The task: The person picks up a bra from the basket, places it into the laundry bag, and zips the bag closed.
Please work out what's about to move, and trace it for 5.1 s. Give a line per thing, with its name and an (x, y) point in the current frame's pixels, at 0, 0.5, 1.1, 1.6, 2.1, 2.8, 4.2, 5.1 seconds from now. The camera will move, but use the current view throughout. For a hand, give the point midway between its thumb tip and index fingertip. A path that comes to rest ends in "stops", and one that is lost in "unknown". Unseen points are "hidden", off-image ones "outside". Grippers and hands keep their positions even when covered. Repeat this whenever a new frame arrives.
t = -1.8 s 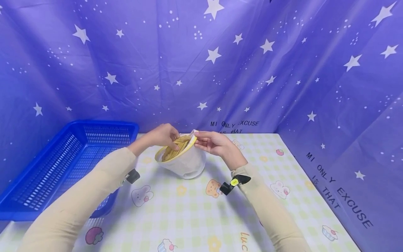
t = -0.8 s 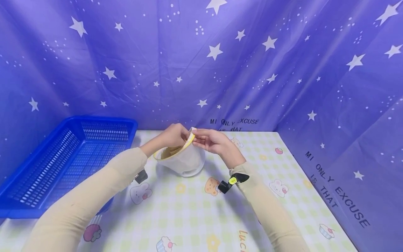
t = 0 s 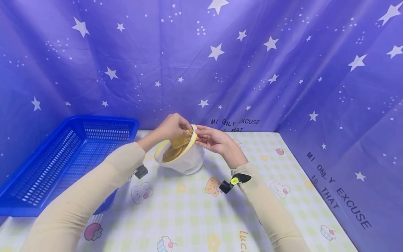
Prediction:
left hand: (194, 134) (196, 144) (186, 142) (192, 143) (191, 143) (194, 138) (193, 143) (178, 130)
right hand: (201, 129) (204, 131) (203, 131) (203, 130) (202, 129) (201, 127) (203, 129) (210, 132)

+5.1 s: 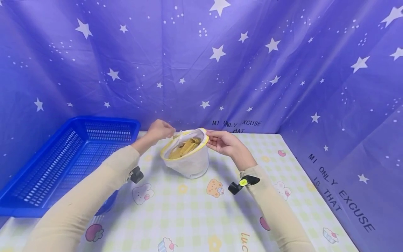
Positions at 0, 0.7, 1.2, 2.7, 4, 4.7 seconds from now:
white mesh laundry bag with yellow trim: (187, 155) (190, 156) (190, 156) (177, 143) (184, 142) (184, 142)
left hand: (179, 131) (178, 133) (180, 135) (168, 105) (176, 122) (176, 122)
right hand: (211, 133) (217, 137) (217, 140) (206, 137) (209, 132) (209, 130)

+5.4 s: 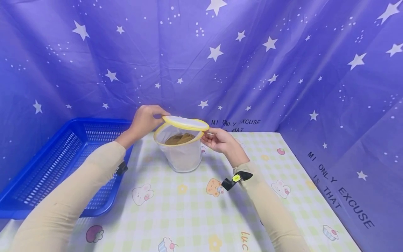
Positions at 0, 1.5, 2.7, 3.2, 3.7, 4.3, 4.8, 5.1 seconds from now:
left hand: (171, 116) (170, 122) (175, 119) (176, 119) (174, 120) (175, 119) (177, 119) (180, 123)

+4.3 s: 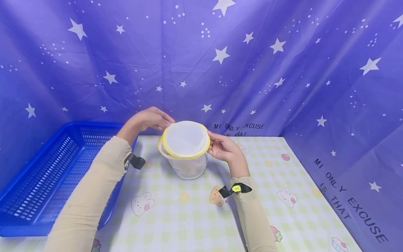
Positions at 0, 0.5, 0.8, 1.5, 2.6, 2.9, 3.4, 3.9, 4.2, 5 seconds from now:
left hand: (177, 124) (179, 124) (183, 127) (182, 131) (182, 129) (182, 128) (181, 127) (179, 126) stops

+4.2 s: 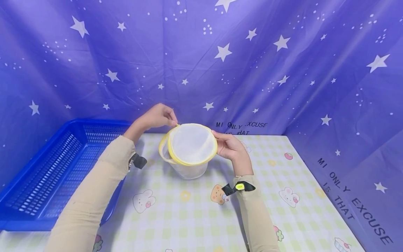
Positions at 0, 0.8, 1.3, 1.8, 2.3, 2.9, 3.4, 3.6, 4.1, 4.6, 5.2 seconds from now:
white mesh laundry bag with yellow trim: (190, 150) (188, 150) (188, 151) (190, 151) (189, 150) (188, 151) (188, 151) (188, 151) (190, 151) (185, 151) (179, 153)
right hand: (215, 132) (214, 135) (215, 135) (217, 134) (215, 134) (213, 135) (213, 136) (214, 135) (214, 135) (208, 139) (205, 138)

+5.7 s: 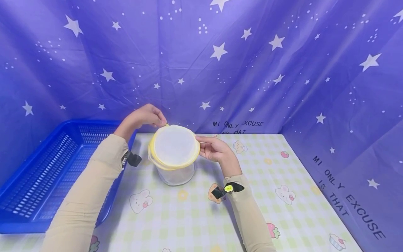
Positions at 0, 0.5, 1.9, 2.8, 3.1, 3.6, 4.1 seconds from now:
white mesh laundry bag with yellow trim: (174, 154) (174, 155) (179, 153) (179, 153) (180, 153) (183, 153) (185, 151)
right hand: (200, 139) (200, 139) (205, 137) (204, 137) (206, 136) (209, 135) (212, 133)

